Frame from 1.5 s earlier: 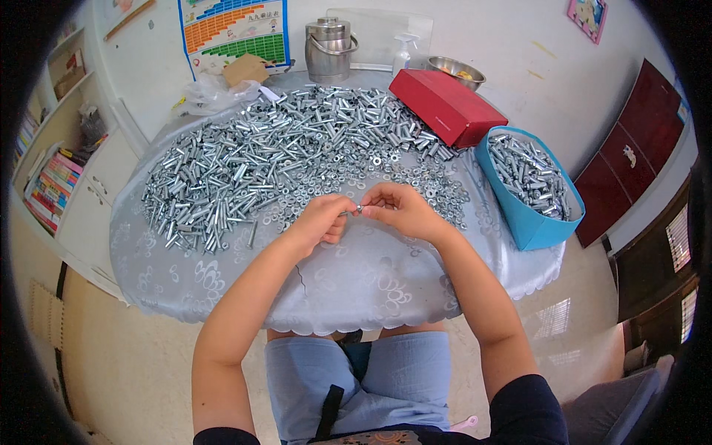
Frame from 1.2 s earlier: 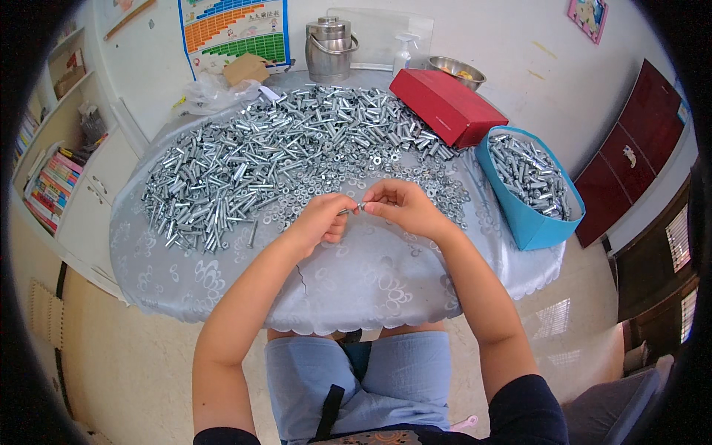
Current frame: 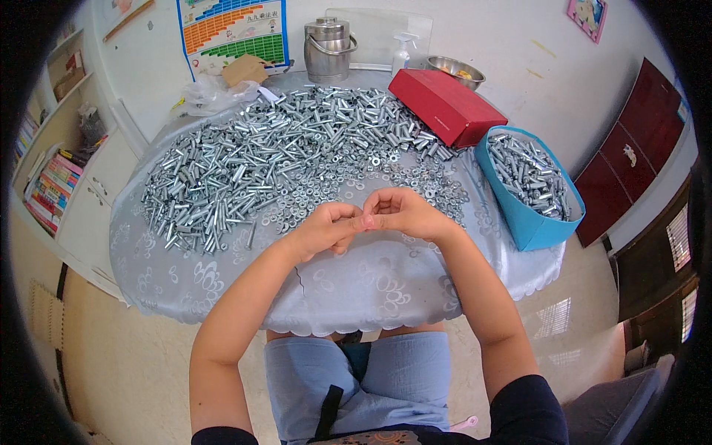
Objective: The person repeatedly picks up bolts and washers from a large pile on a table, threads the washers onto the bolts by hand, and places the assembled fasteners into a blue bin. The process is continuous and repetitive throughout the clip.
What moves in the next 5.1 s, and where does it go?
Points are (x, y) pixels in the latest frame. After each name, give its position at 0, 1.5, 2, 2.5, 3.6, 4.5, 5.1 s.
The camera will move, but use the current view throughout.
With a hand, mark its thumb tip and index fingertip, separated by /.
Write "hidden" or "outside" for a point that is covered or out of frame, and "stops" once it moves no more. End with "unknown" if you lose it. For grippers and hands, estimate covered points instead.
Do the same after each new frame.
left hand: (368, 219)/(365, 231) (343, 186)/(346, 202) (338, 188)/(341, 200) (347, 189)/(351, 209) (333, 183)/(340, 200) (348, 190)/(350, 209) (350, 194)/(349, 214)
right hand: (366, 223)/(365, 219) (363, 214)/(363, 202) (364, 213)/(360, 199) (363, 214)/(366, 207) (359, 208)/(359, 207) (361, 212)/(370, 225) (361, 227)/(373, 230)

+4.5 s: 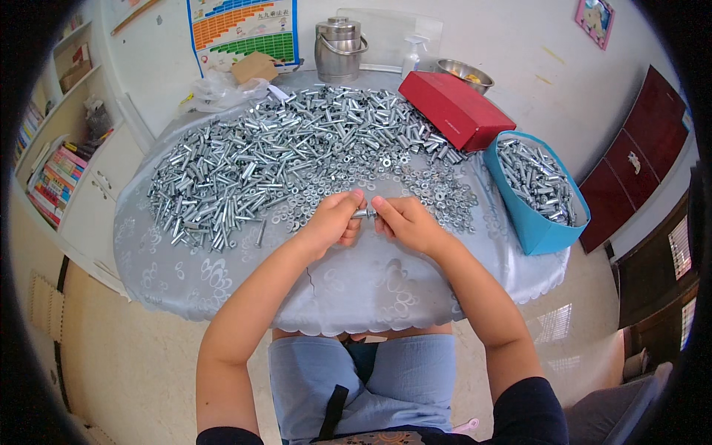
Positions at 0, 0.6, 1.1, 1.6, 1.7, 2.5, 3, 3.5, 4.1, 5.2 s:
left hand: (360, 191)/(361, 210) (362, 195)/(360, 214) (361, 197)/(359, 215) (362, 197)/(360, 215) (361, 196)/(360, 215) (365, 202)/(364, 218) (361, 197)/(360, 213) (360, 198)/(361, 215) (364, 199)/(364, 217) (347, 176)/(348, 187)
right hand: (373, 213)/(380, 226) (372, 228)/(383, 231) (367, 221)/(370, 219) (367, 228)/(369, 222) (367, 227)/(368, 218) (367, 230)/(371, 221) (369, 231)/(369, 218) (368, 225)/(370, 218) (365, 234)/(367, 227) (511, 145)/(495, 148)

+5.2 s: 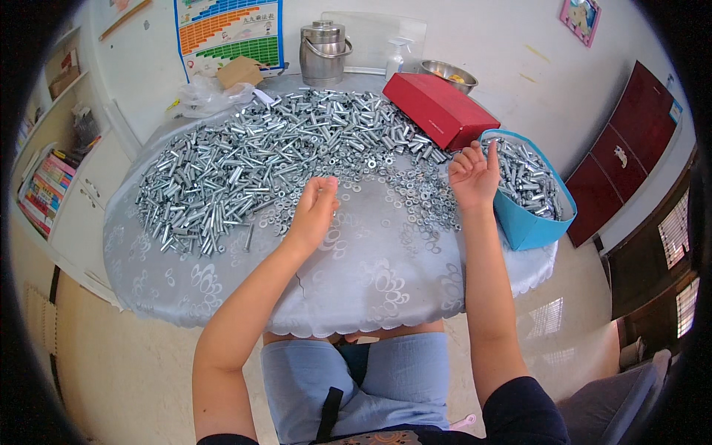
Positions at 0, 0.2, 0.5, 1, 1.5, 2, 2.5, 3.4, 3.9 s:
left hand: (332, 178)/(334, 189) (332, 179)/(332, 188) (320, 175)/(315, 177) (277, 168)/(273, 161) (269, 171)/(265, 160) (255, 174)/(255, 168) (266, 212)/(264, 207) (338, 205)/(337, 206) (331, 192)/(331, 197)
right hand: (495, 143)/(479, 146) (479, 143)/(468, 148) (458, 151)/(456, 152) (445, 165)/(443, 155) (443, 161)/(433, 155) (411, 154)/(415, 148) (362, 199)/(364, 185) (365, 185)/(364, 175) (360, 191)/(354, 182)

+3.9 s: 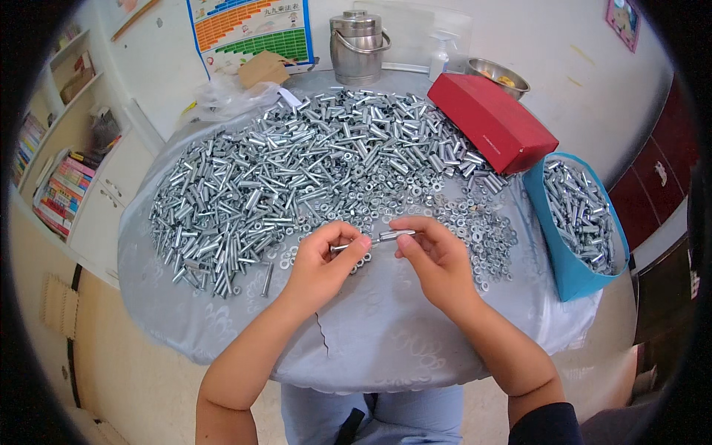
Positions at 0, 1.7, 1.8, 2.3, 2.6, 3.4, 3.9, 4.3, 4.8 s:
steel bolt: (354, 245) (382, 260) (383, 260) (386, 264) (387, 266) (386, 268) (381, 255) (374, 263) (375, 268)
steel sleeve tube: (397, 235) hidden hidden hidden hidden hidden hidden (364, 265) (366, 269)
flat steel washer: hidden hidden hidden (404, 267) (397, 263) (395, 264) (392, 252) (385, 260) (387, 267)
left hand: (365, 239)/(365, 244) (378, 249)/(381, 274) (378, 249)/(381, 274) (381, 255)/(385, 278) (383, 256)/(387, 279) (380, 254)/(382, 282) (371, 244)/(380, 272) (366, 240)/(373, 268) (372, 243)/(361, 273)
right hand: (402, 240)/(395, 226) (432, 279)/(436, 266) (432, 279)/(437, 267) (418, 266)/(417, 261) (405, 259)/(402, 257) (404, 258)/(396, 257) (400, 257)/(398, 246) (393, 268)/(391, 254) (393, 277)/(393, 264)

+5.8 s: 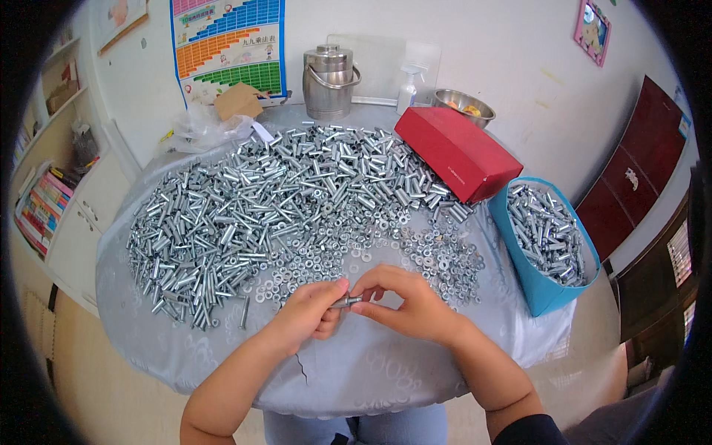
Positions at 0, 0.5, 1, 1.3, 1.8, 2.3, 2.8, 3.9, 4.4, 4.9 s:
left hand: (344, 279)/(344, 306) (355, 294)/(360, 303) (349, 292)/(355, 301) (347, 290)/(351, 299) (346, 288)/(349, 297) (346, 289)/(352, 298) (347, 287)/(351, 301) (340, 285)/(347, 293) (345, 294)/(351, 303) (347, 294)/(353, 302)
right hand: (359, 311)/(358, 293) (365, 307)/(360, 293) (430, 266)/(428, 258) (422, 275)/(418, 264) (419, 269)/(418, 266) (365, 297)/(362, 289) (360, 296)/(358, 288) (426, 256)/(425, 243) (436, 270)/(430, 261) (434, 280)/(424, 271)

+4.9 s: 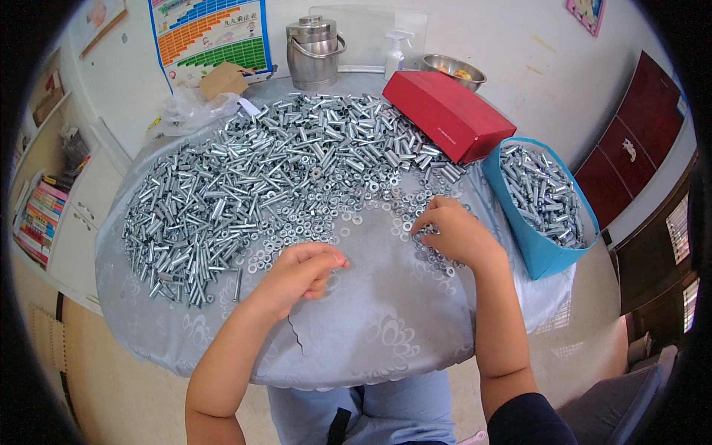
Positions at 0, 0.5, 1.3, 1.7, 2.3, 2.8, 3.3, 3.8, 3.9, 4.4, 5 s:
small steel nut: hidden hidden (342, 255) (342, 249) (341, 262) (349, 267) (345, 266) stops
left hand: (338, 257)/(345, 266) (337, 254)/(341, 264) (330, 248)/(334, 260) (331, 249)/(336, 262) (330, 243)/(339, 262) (333, 241)/(342, 259) (329, 241)/(340, 258) (330, 241)/(339, 260) (329, 242)/(338, 260) (330, 243)/(339, 261) (328, 241)/(332, 259)
right hand: (429, 242)/(418, 233) (423, 243)/(415, 229) (345, 266)/(341, 247) (348, 260)/(346, 243) (346, 268)/(350, 258) (348, 285)/(355, 271) (347, 281)/(345, 261) (347, 284)/(357, 269) (346, 280)/(356, 265) (346, 280)/(349, 260) (348, 285)/(351, 270)

